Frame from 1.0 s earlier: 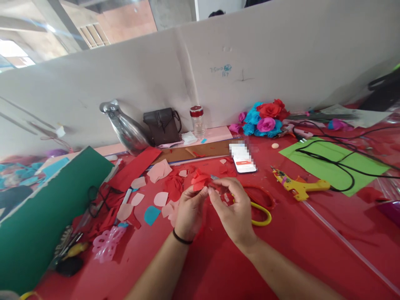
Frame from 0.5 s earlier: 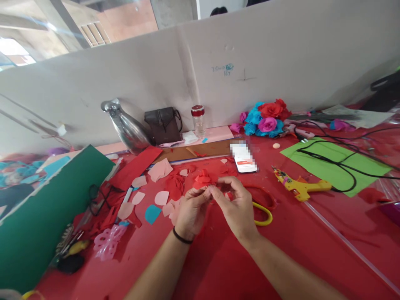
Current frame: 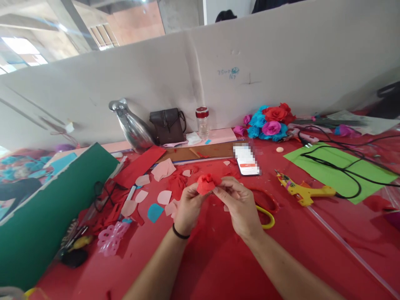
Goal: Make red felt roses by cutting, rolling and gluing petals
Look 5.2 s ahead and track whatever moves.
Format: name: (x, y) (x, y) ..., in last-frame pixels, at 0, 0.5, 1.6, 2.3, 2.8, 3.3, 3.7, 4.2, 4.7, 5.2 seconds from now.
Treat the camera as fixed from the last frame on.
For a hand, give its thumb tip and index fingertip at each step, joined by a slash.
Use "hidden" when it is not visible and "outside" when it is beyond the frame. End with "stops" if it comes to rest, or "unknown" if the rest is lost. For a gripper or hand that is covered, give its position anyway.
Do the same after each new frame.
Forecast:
red felt rose: (206, 183) (210, 190) (207, 190) (209, 186) (214, 195) (215, 205) (213, 208) (213, 210) (216, 202) (212, 183)
left hand: (215, 190)/(213, 188) (213, 192)/(212, 194) (215, 198)/(212, 185) (215, 194)/(211, 187) (215, 199)/(213, 201) (214, 209)/(211, 213) (211, 210)/(210, 218) (209, 212)/(211, 216) (213, 206)/(213, 209) (214, 189)/(213, 187)
right hand: (214, 188)/(215, 188) (224, 186)/(221, 186) (221, 183)/(221, 190) (223, 182)/(225, 188) (225, 183)/(224, 191) (219, 193)/(221, 201) (219, 190)/(219, 198) (220, 186)/(219, 203) (226, 181)/(222, 185) (216, 191)/(220, 186)

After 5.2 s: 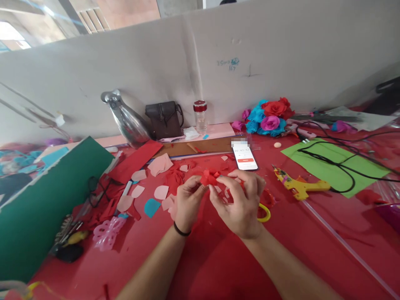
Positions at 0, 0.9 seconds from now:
right hand: (213, 186)/(218, 182) (216, 191)/(214, 190)

